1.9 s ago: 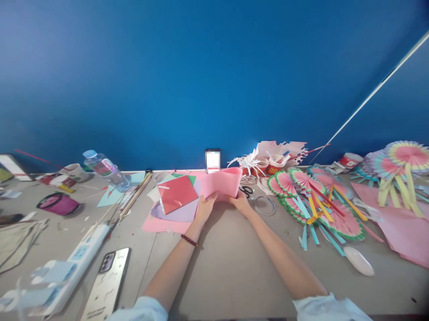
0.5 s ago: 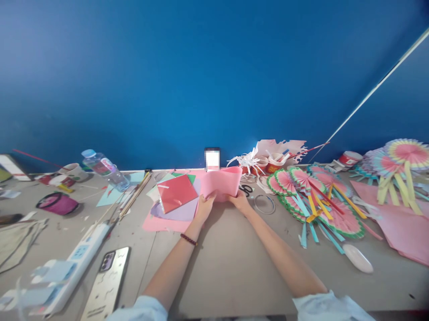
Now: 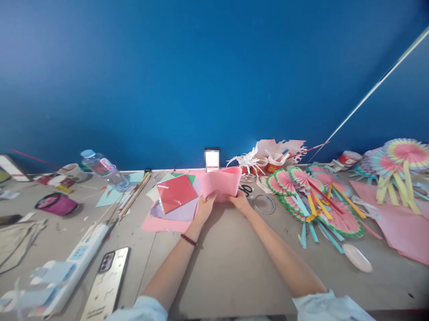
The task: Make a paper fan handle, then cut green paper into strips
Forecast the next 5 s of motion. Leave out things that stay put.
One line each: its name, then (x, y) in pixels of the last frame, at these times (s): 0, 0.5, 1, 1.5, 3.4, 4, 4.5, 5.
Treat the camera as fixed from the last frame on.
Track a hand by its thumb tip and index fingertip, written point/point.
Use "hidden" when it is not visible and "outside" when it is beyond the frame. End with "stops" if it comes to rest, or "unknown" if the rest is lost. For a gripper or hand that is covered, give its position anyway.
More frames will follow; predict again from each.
pink paper sheet: (221, 183) (221, 183) (224, 185) (234, 190) (228, 205) stops
left hand: (218, 191)/(216, 190) (216, 191)/(216, 191) (220, 192)/(220, 190) (230, 197)/(227, 191) (220, 187)/(220, 193) unknown
right hand: (223, 196)/(226, 196) (223, 196)/(226, 196) (226, 189)/(229, 184) (238, 180)/(240, 182) (231, 194)/(232, 187) stops

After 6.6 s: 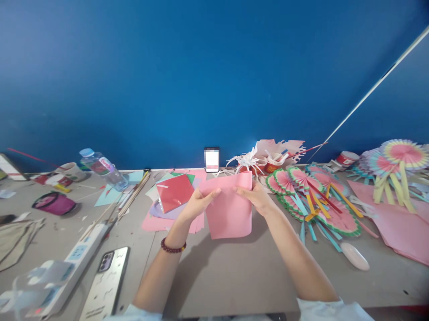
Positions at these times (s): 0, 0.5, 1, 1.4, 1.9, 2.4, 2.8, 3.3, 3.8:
pink paper sheet: (229, 206) (229, 206) (228, 207) (224, 207) (220, 213) (221, 214) (218, 210) (219, 217) (223, 209)
right hand: (232, 193)/(232, 186) (232, 192)/(232, 188) (231, 193)/(231, 188) (239, 183)/(238, 181) (242, 180)/(243, 182) (244, 178)/(245, 181) (233, 187)/(233, 187) (234, 187)/(236, 191) (243, 178)/(246, 187)

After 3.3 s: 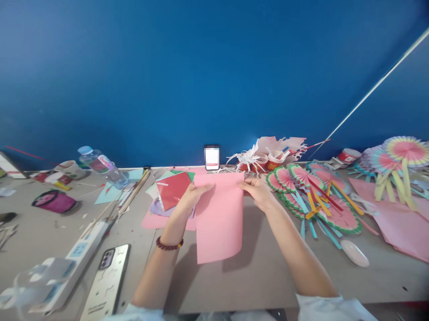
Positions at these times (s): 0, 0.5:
pink paper sheet: (219, 215) (223, 207)
left hand: (217, 183)/(213, 184) (221, 190)/(220, 191)
right hand: (234, 185)/(236, 189) (243, 176)/(246, 185)

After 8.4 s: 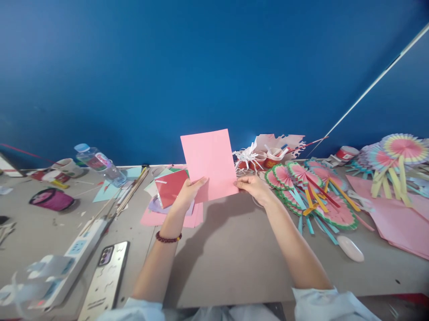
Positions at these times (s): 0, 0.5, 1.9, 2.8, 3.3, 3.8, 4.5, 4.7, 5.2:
pink paper sheet: (210, 165) (209, 165) (218, 180) (220, 212) (221, 214) (219, 217) stops
right hand: (231, 184)/(233, 187) (231, 183)/(233, 188) (234, 181)/(236, 175) (231, 196)/(227, 192) (231, 195)/(228, 192) (230, 189)/(228, 190) stops

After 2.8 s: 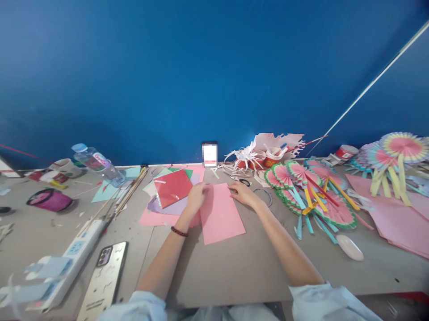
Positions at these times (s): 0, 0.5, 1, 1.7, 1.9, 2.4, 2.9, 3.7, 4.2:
left hand: (205, 189)/(211, 187) (222, 198)/(227, 195) (231, 213)/(233, 199) (231, 214)/(234, 199) (231, 214)/(234, 199) (231, 214)/(233, 199) (231, 214)/(234, 199) (229, 204)/(229, 193) (223, 195)/(227, 189)
right hand: (231, 195)/(226, 191) (231, 194)/(227, 191) (229, 189)/(227, 190) stops

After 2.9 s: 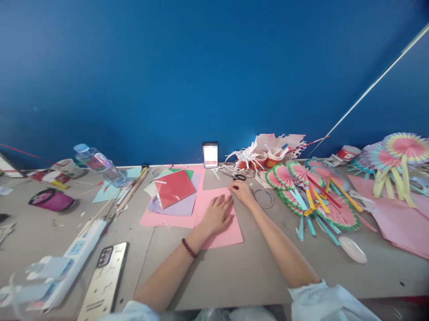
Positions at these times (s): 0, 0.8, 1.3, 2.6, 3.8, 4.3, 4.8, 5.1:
left hand: (232, 215)/(234, 200) (230, 204)/(230, 194) (223, 196)/(228, 189) (224, 196)/(230, 190) (224, 197)/(229, 189) (231, 200)/(230, 189) stops
right hand: (229, 188)/(229, 191) (230, 187)/(228, 190) (230, 190)/(229, 193) (234, 198)/(232, 201) (242, 215)/(239, 219) (235, 203)/(233, 207) (238, 213)/(235, 218) (240, 220)/(236, 226)

